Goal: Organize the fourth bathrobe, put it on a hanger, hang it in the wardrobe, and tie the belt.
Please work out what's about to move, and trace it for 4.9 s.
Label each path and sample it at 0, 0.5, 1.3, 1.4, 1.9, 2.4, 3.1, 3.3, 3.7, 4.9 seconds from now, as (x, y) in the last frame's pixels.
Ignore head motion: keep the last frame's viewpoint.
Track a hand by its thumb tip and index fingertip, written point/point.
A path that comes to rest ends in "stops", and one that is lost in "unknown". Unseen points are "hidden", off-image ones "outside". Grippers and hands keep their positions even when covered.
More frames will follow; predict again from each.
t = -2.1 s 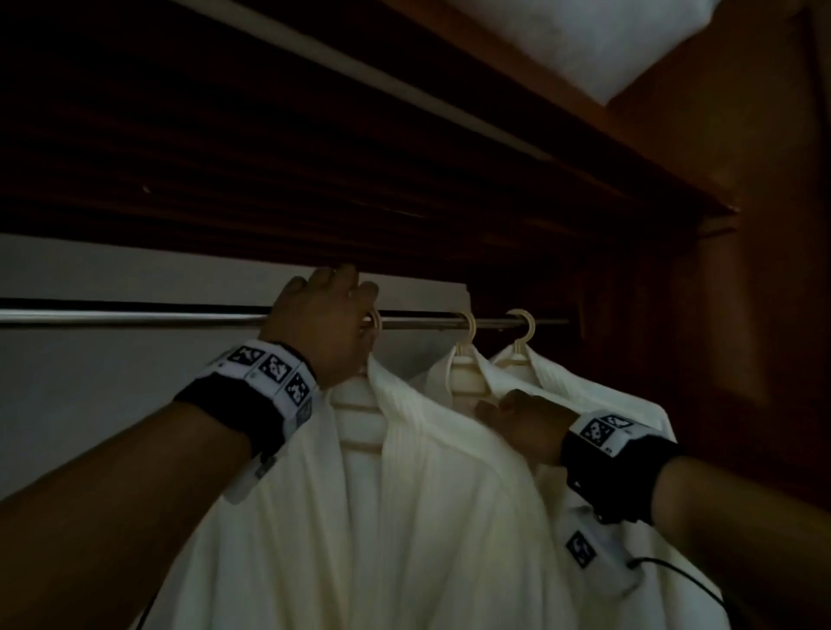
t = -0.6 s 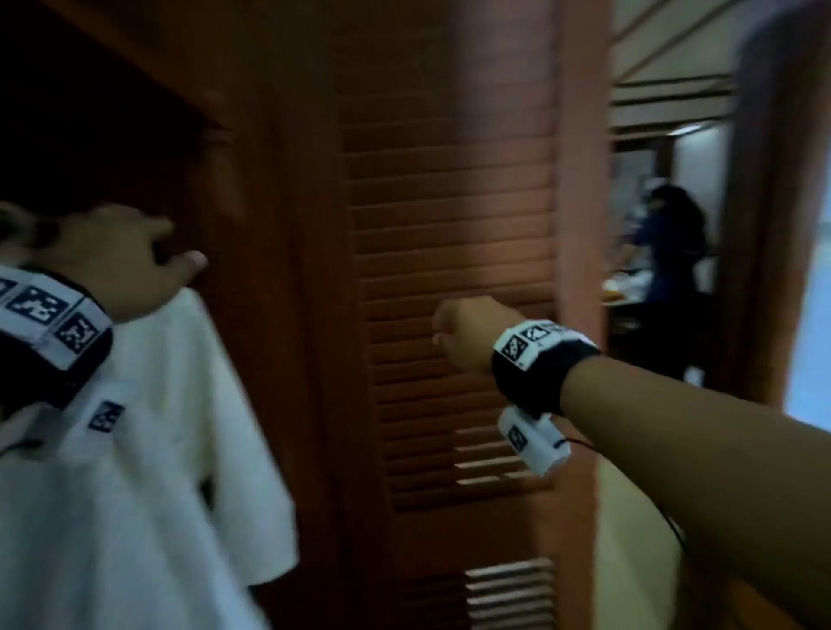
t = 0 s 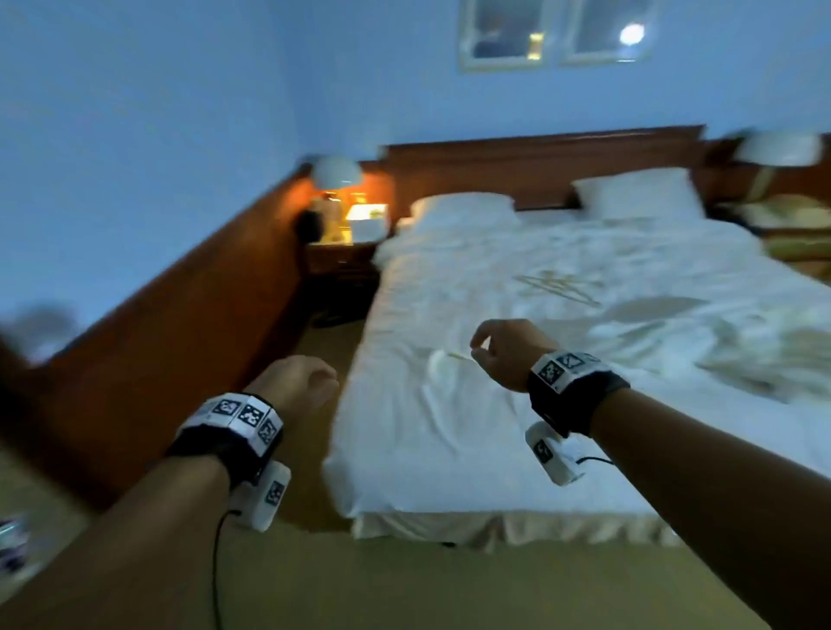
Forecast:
white bathrobe with pocket logo: (669, 344) (669, 344) (669, 344) (669, 344) (636, 360) (624, 362) (629, 363) (633, 368) (642, 362) (596, 370)
beige plastic hanger: (558, 286) (558, 286) (558, 286) (558, 286) (558, 286) (558, 286) (558, 286) (570, 290) (610, 284) (668, 299)
left hand: (337, 383)/(335, 376) (647, 345)/(640, 345) (669, 348)/(659, 348) (666, 353)/(654, 350) (614, 343)/(595, 333) (583, 348)/(573, 352) (579, 350)/(566, 334) (585, 354)/(574, 338) (599, 348)/(588, 343) (595, 358)/(583, 353)
right hand: (471, 349)/(471, 352) (776, 356)/(774, 359) (775, 352)/(773, 356) (762, 350)/(760, 354) (655, 318)/(647, 316) (595, 314)/(589, 313) (578, 312)/(571, 293) (579, 318)/(590, 314) (642, 296)/(645, 303) (694, 338)/(706, 347)

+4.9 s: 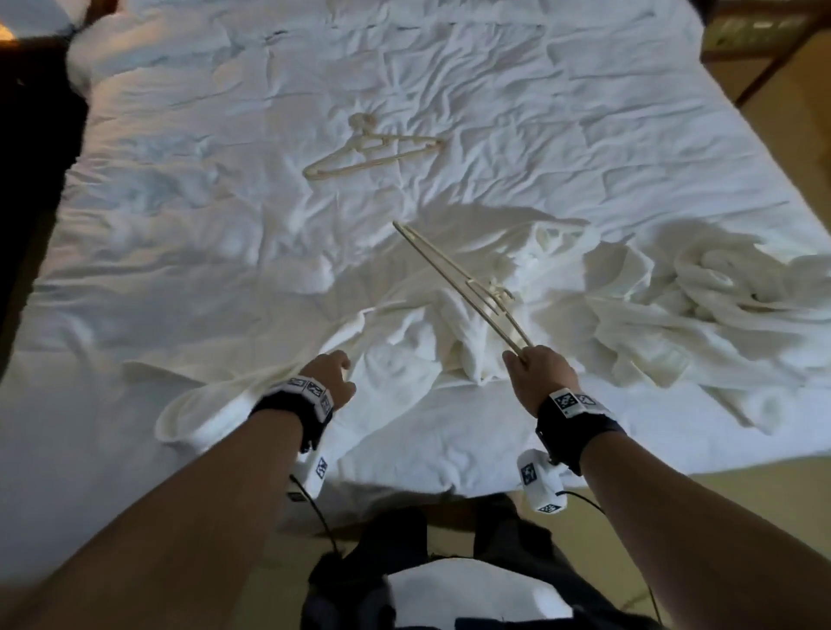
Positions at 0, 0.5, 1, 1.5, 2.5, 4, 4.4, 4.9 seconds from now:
white bathrobe with pocket logo: (396, 344) (437, 333) (480, 313) (496, 331) (341, 364) (204, 334) (295, 339) (324, 325)
beige plastic hanger: (474, 288) (575, 308) (617, 272) (606, 265) (355, 239) (90, 165) (298, 207) (420, 266)
left hand: (352, 386)/(344, 363) (411, 387)/(409, 373) (489, 350)/(455, 303) (524, 389)/(532, 383) (320, 453)/(314, 439) (107, 225)/(140, 229) (240, 351)/(235, 337) (352, 378)/(345, 383)
right hand: (508, 354)/(522, 378) (584, 395)/(599, 417) (622, 348)/(639, 366) (613, 342)/(636, 356) (421, 302)/(424, 300) (243, 271)/(288, 267) (359, 281)/(384, 265) (464, 352)/(479, 353)

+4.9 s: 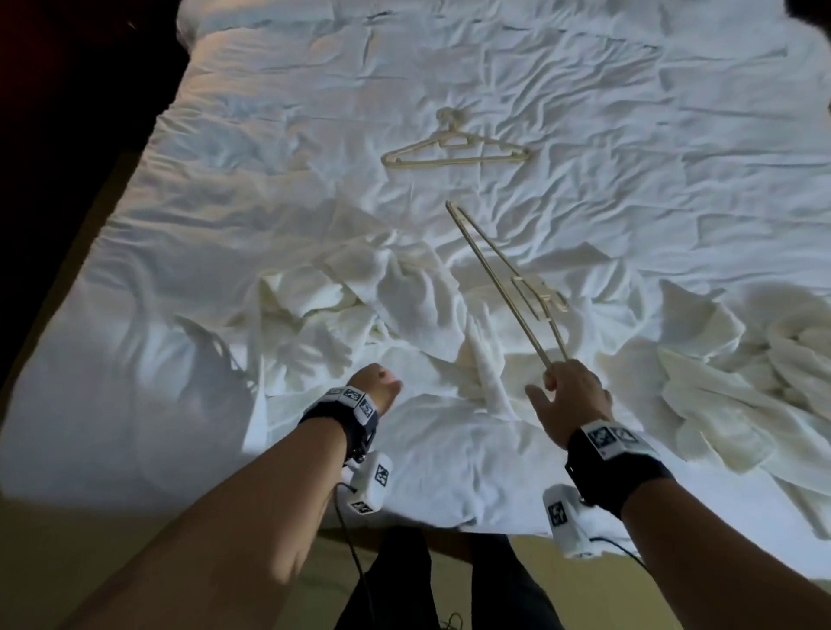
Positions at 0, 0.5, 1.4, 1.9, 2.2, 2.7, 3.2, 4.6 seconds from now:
white bathrobe with pocket logo: (390, 325) (420, 321) (424, 276) (425, 276) (440, 277) (426, 279) (445, 281) (542, 287)
beige plastic hanger: (517, 288) (549, 311) (507, 183) (524, 220) (535, 208) (508, 201) (565, 213) (604, 55)
left hand: (399, 383)/(389, 386) (472, 343)/(482, 357) (378, 261)/(357, 240) (434, 267)/(401, 295) (421, 198)/(417, 205) (380, 251)/(373, 213) (437, 240)/(442, 236) (456, 257)/(436, 180)
right hand: (531, 387)/(549, 393) (519, 426)/(559, 412) (502, 266)/(517, 275) (515, 292)/(529, 296) (530, 279)/(544, 283) (504, 269)/(515, 271) (542, 286)/(558, 284) (651, 180)/(628, 213)

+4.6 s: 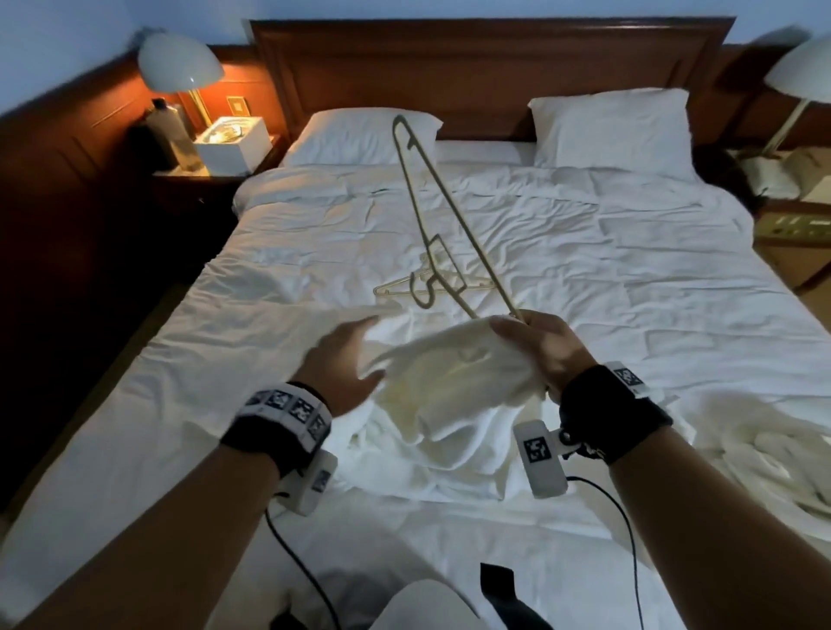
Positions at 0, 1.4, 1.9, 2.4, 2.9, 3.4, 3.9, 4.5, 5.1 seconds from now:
white bathrobe with pocket logo: (441, 390) (480, 458) (472, 452) (465, 442) (484, 445) (486, 449) (481, 452) (502, 461) (491, 463)
beige plastic hanger: (452, 253) (654, 313) (587, 414) (519, 468) (503, 486) (516, 493) (520, 492) (512, 520) (502, 509)
left hand: (384, 369)/(374, 318) (441, 401)/(453, 407) (414, 387)/(430, 399) (472, 414)/(491, 409) (485, 413)/(487, 402) (507, 418)/(504, 418) (501, 419)/(509, 410) (535, 435)/(530, 430) (519, 511)/(517, 484)
right hand: (491, 320)/(489, 339) (697, 426)/(706, 453) (666, 479)/(712, 478) (589, 460)/(635, 491) (570, 514)/(621, 544) (570, 519)/(615, 534) (553, 467)/(543, 484) (533, 486)/(533, 503) (520, 488)/(510, 440)

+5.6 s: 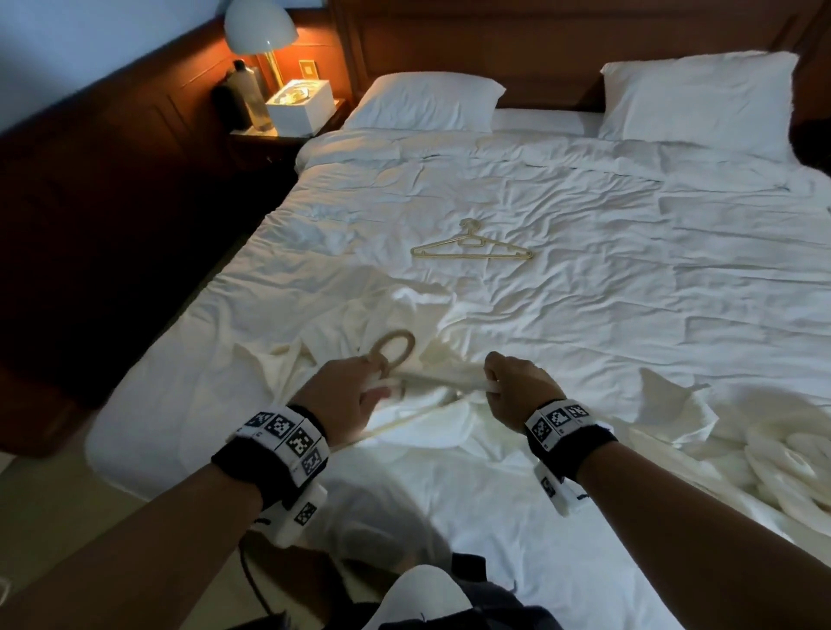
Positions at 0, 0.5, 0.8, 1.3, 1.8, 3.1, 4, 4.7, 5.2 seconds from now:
white bathrobe with pocket logo: (428, 409) (246, 407) outside outside hidden hidden hidden hidden hidden
beige plastic hanger: (396, 390) (83, 360) outside hidden hidden hidden hidden hidden hidden
left hand: (388, 390)/(381, 373) (88, 344)/(86, 320) outside unknown
right hand: (491, 385)/(490, 377) (126, 361)/(164, 306) outside unknown

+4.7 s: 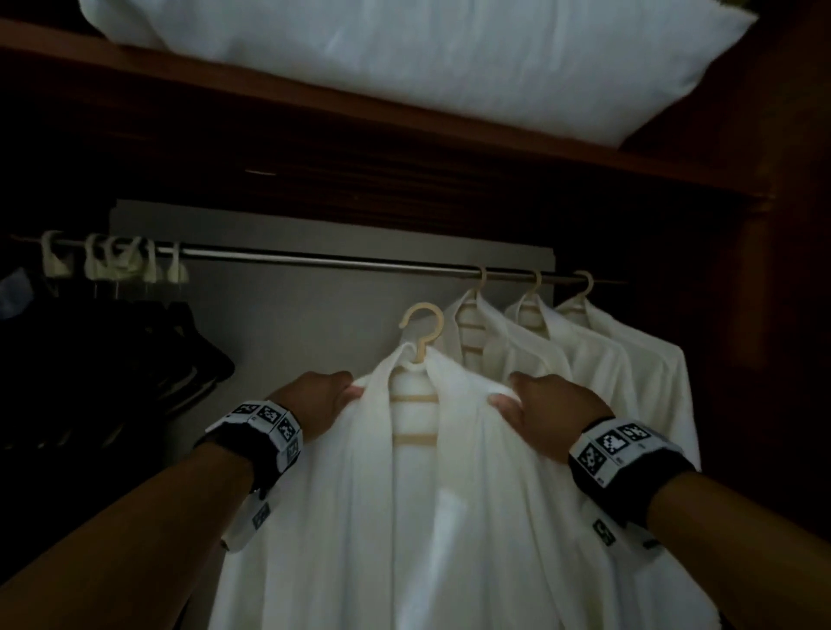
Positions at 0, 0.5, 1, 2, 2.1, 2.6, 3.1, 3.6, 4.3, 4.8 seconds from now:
white bathrobe with pocket logo: (422, 500) (397, 375) (398, 390) (392, 427) (392, 427) (403, 479) (403, 498) (417, 502) (410, 502) (405, 506)
beige plastic hanger: (417, 387) (399, 294) (407, 318) (408, 319) (408, 319) hidden hidden hidden hidden hidden
left hand: (361, 386)/(341, 399) (370, 299)/(358, 307) (387, 313)/(386, 315) (380, 372)/(364, 336) (378, 419)/(361, 380) (360, 529)/(345, 510) (363, 583)/(373, 577) (385, 610)/(381, 577) (332, 587)/(317, 598) (306, 609)/(303, 608)
right hand: (490, 392)/(512, 395) (450, 288)/(460, 288) (430, 326)/(452, 316) (415, 356)/(443, 319) (411, 396)/(440, 357) (409, 594)/(433, 534) (408, 605)/(421, 593) (431, 616)/(439, 609) (403, 629)/(427, 623) outside/(402, 621)

